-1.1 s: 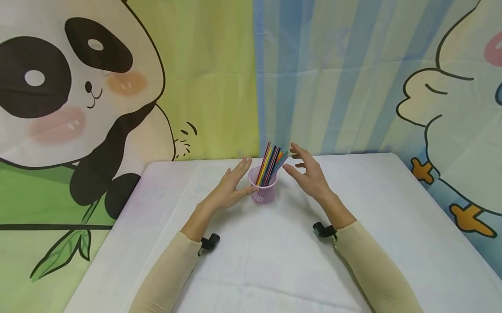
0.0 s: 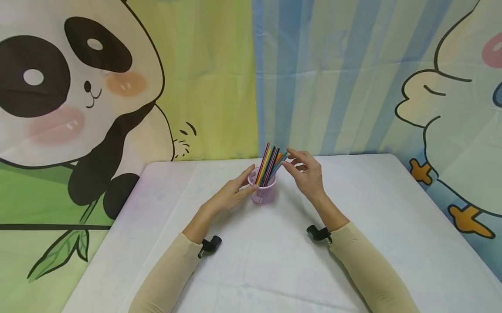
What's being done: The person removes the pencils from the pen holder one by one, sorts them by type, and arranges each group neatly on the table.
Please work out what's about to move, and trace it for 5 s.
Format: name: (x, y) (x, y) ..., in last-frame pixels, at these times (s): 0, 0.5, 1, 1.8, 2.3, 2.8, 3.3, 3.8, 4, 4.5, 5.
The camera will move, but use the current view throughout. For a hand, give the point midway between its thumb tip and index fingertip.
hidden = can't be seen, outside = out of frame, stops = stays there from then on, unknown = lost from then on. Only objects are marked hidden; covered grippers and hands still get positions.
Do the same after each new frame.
purple pencil with pink eraser: (273, 172) (273, 172) (272, 173) (279, 169) (289, 161) (297, 157) (304, 161) (304, 167) (302, 171) (300, 183) (299, 192)
right hand: (284, 156) (279, 162) (279, 162) (296, 146) (306, 141) (313, 137) (310, 138) (304, 145) (301, 150) (295, 164) (294, 172)

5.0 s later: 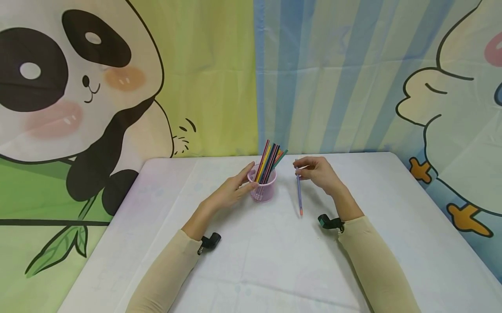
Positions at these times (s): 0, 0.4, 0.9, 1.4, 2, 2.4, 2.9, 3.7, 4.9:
purple pencil with pink eraser: (299, 190) (300, 194) (300, 199) stops
right hand: (294, 169) (294, 174) (293, 180) (293, 184) (293, 186) (294, 182) (297, 158) (281, 150) (280, 148)

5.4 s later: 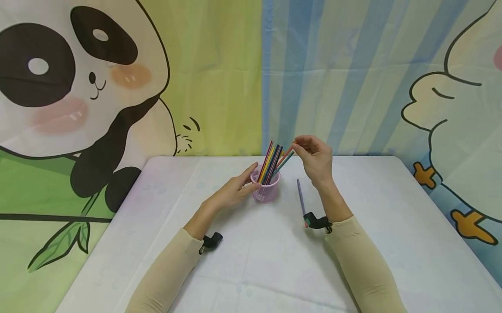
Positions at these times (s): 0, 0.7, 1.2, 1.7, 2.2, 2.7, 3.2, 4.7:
orange pencil with yellow eraser: (278, 163) (296, 148) (307, 140) (315, 146) (320, 154) (318, 163) (315, 175) (310, 195)
right hand: (292, 142) (313, 130) (329, 122) (338, 121) (336, 125) (326, 134) (315, 146) (304, 168)

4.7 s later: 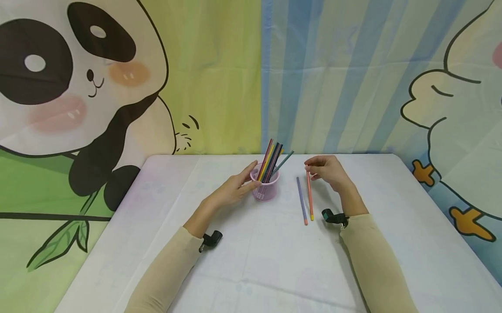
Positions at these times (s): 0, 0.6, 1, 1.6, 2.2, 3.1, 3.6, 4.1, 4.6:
right hand: (304, 166) (302, 171) (302, 175) (299, 177) (299, 178) (295, 139) (282, 147) (279, 151) (286, 147)

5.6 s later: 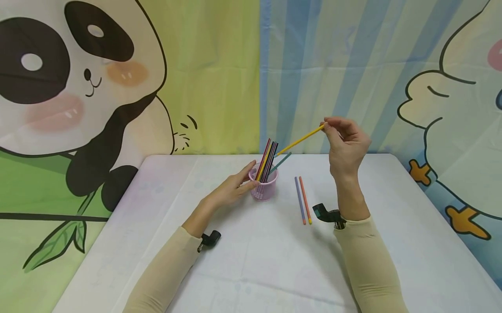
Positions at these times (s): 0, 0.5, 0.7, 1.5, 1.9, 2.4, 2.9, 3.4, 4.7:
yellow pencil with blue eraser: (300, 140) (312, 151) (314, 152) (316, 163) (313, 173) (314, 188) (314, 192) (311, 196) (311, 200)
right hand: (324, 121) (331, 120) (330, 121) (323, 132) (315, 144) (309, 159) (308, 165) (306, 170) (303, 176)

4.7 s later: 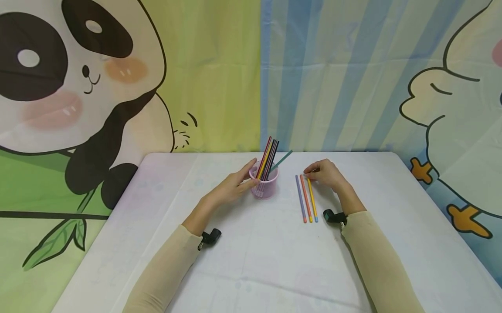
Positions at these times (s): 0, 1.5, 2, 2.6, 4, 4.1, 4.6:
yellow pencil: (264, 164) (264, 164) (263, 165) (263, 163) (266, 149) (269, 146) (283, 139)
right hand: (304, 174) (273, 138) (267, 146) (268, 148) (277, 124) (280, 120) (290, 109)

